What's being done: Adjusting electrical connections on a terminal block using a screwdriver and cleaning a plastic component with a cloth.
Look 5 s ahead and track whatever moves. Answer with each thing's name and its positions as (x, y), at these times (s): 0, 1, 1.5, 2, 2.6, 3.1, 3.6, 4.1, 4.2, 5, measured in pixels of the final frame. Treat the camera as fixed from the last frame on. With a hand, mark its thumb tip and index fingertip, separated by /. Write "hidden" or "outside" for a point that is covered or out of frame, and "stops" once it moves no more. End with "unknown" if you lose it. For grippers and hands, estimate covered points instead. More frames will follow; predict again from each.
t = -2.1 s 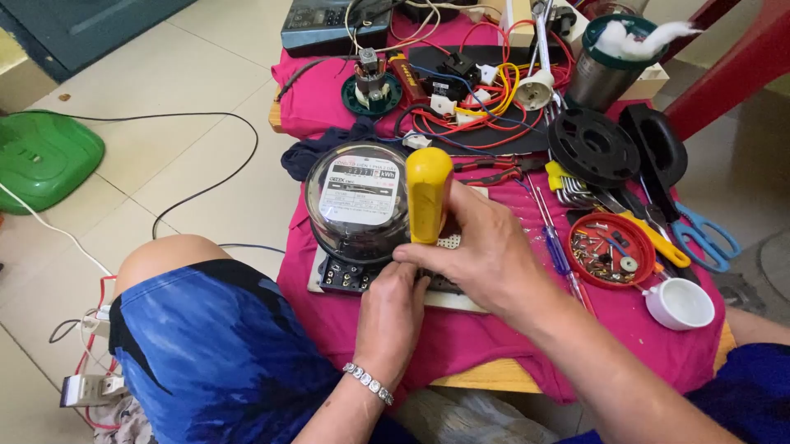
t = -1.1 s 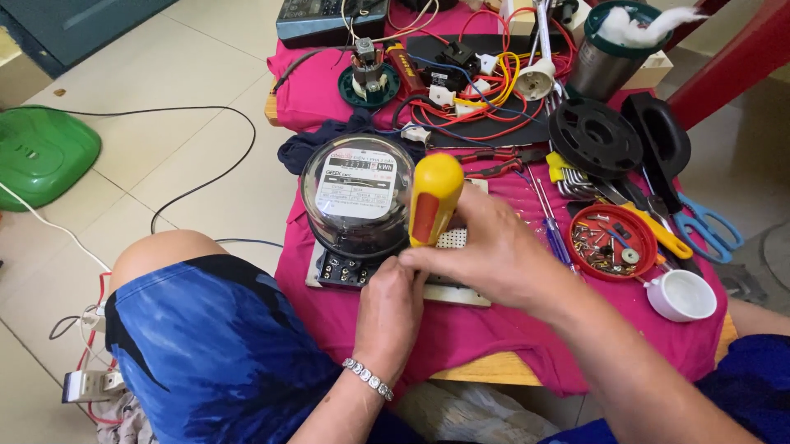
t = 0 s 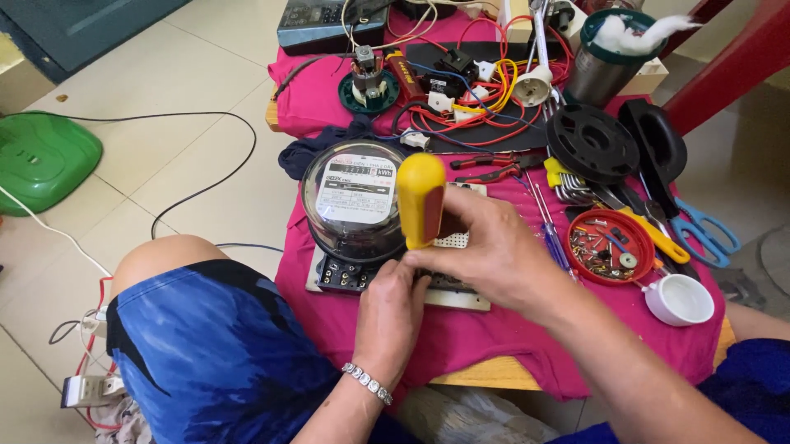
yellow-handled screwdriver: (420, 202) (422, 198) (410, 209) (408, 199) (409, 203) (399, 206) (394, 211) (406, 219) (429, 216) (645, 125)
right hand: (417, 264)/(413, 224) (401, 256)/(406, 230) (411, 267)/(399, 245) (399, 250)/(410, 212) (408, 261)/(394, 234) (394, 255)/(397, 223) (407, 262)/(397, 236) (405, 264)/(399, 225) (409, 262)/(411, 244) (588, 171)/(593, 130)

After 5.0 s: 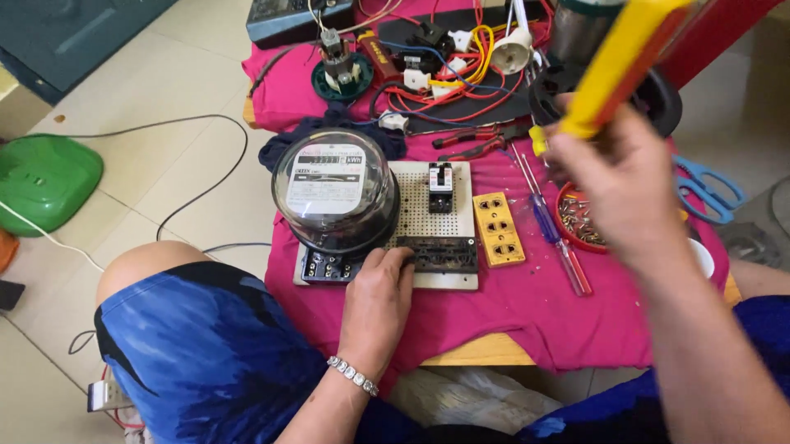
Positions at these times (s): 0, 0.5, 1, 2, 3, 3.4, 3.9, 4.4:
yellow-handled screwdriver: (605, 89) (564, 192) (528, 202) (513, 215) stops
left hand: (408, 271)/(409, 255) (463, 279)/(453, 225) (465, 272)/(454, 228) (478, 297)/(462, 239) (473, 292)/(449, 238) (473, 290)/(453, 239) (474, 292)/(456, 243) (442, 282)/(431, 246)
right hand: (561, 142)/(565, 96) (556, 213)/(573, 202) (526, 225)/(546, 214) (594, 235)/(595, 231) (583, 235)/(586, 232) (624, 222)/(622, 218) (604, 213)/(599, 207) (489, 260)/(528, 232)

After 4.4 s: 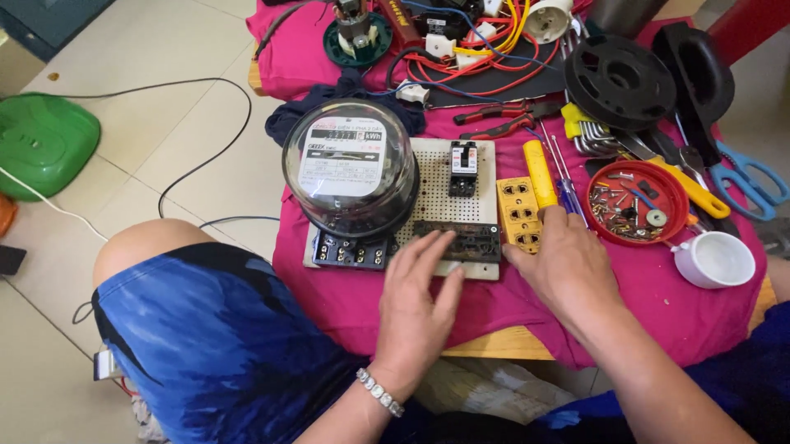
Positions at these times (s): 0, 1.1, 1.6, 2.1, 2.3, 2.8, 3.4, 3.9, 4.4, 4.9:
yellow socket cover: (520, 215) (453, 241) stops
left hand: (461, 273)/(449, 234) (425, 280)/(416, 241) (432, 286)/(416, 238) (436, 289)/(415, 237) (434, 283)/(417, 240) (456, 309)/(450, 245) (469, 294)/(449, 243) stops
right hand: (508, 249)/(551, 219) (496, 269)/(482, 217) (488, 268)/(477, 215) (482, 269)/(476, 219) (487, 271)/(480, 221) (483, 268)/(477, 219) (556, 228)/(560, 217) (619, 191)/(631, 190) (618, 200)/(620, 196) (615, 194)/(620, 189)

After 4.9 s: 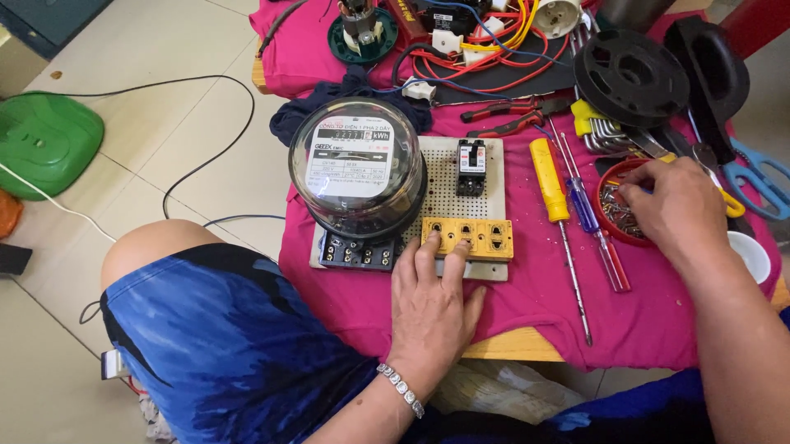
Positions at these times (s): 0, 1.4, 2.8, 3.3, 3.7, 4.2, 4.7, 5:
small metal screw: hidden hidden hidden hidden (630, 181) (517, 212) (481, 231) (483, 234)
left hand: (477, 291)/(461, 242) (459, 304)/(461, 241) stops
right hand: (629, 189)/(634, 185) (464, 231)/(457, 226) (632, 199)/(620, 195) (616, 190)/(617, 183) (641, 182)/(646, 177) (532, 214)/(527, 202) (490, 238)/(487, 229) (496, 244)/(489, 225)

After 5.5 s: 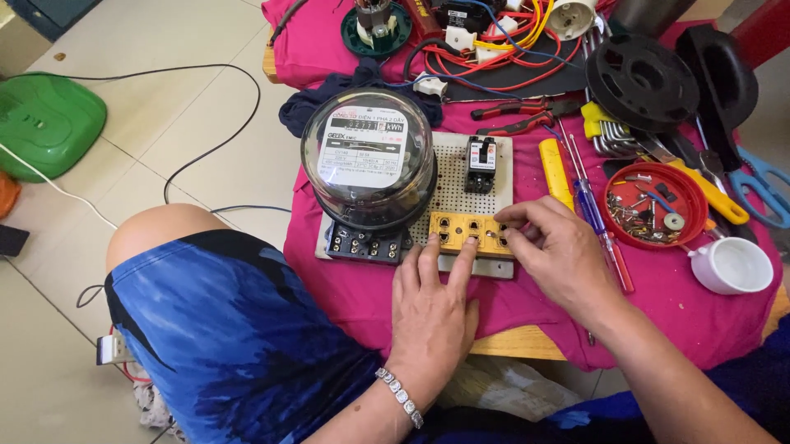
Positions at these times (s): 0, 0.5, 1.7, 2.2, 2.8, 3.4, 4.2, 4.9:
yellow-handled screwdriver: (559, 191) (559, 191) (574, 193) (622, 115) (612, 79) (620, 71) (555, 177) (555, 177)
yellow socket cover: (473, 233) (474, 233) (475, 232) (482, 238) (502, 240) (503, 239) (496, 237) (497, 234)
blue-handled screwdriver: (584, 195) (584, 195) hidden hidden hidden hidden (604, 200) (586, 175)
left hand: (469, 303)/(469, 240) (470, 299)/(470, 239) (467, 304)/(469, 237) (485, 267)/(473, 231) (500, 223)/(503, 207) (493, 217)/(501, 202) (492, 252)/(494, 236) (492, 251)/(494, 235)
right hand: (511, 236)/(500, 221) (511, 237)/(501, 226) (587, 209)/(575, 206) (556, 170)/(565, 119) (526, 182)/(522, 172) (552, 164)/(550, 148) (584, 229)/(615, 214) (600, 251)/(621, 239)

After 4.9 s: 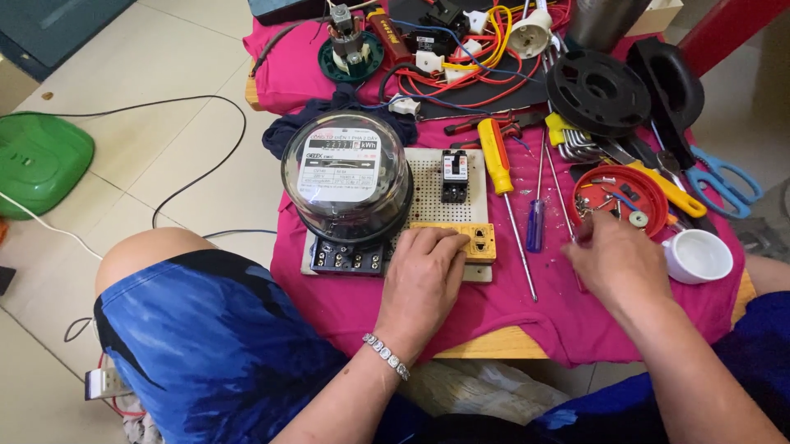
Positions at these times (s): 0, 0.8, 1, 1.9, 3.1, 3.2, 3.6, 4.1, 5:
yellow socket cover: (467, 239) (468, 242) (469, 242) (464, 244) (466, 245) (466, 245) (469, 247) (470, 246) (480, 253)
red-handled screwdriver: (573, 238) (621, 141) (623, 123) (542, 123) (507, 136) (501, 141) (524, 147) (535, 153) (532, 171)
right hand: (568, 253)/(586, 241) (606, 152)/(616, 124) (614, 127)/(607, 113) (492, 202)/(485, 195) (478, 213)/(476, 206) (477, 213)/(477, 208) (472, 219)/(491, 227) (468, 223)/(484, 226) (476, 230)/(473, 224)

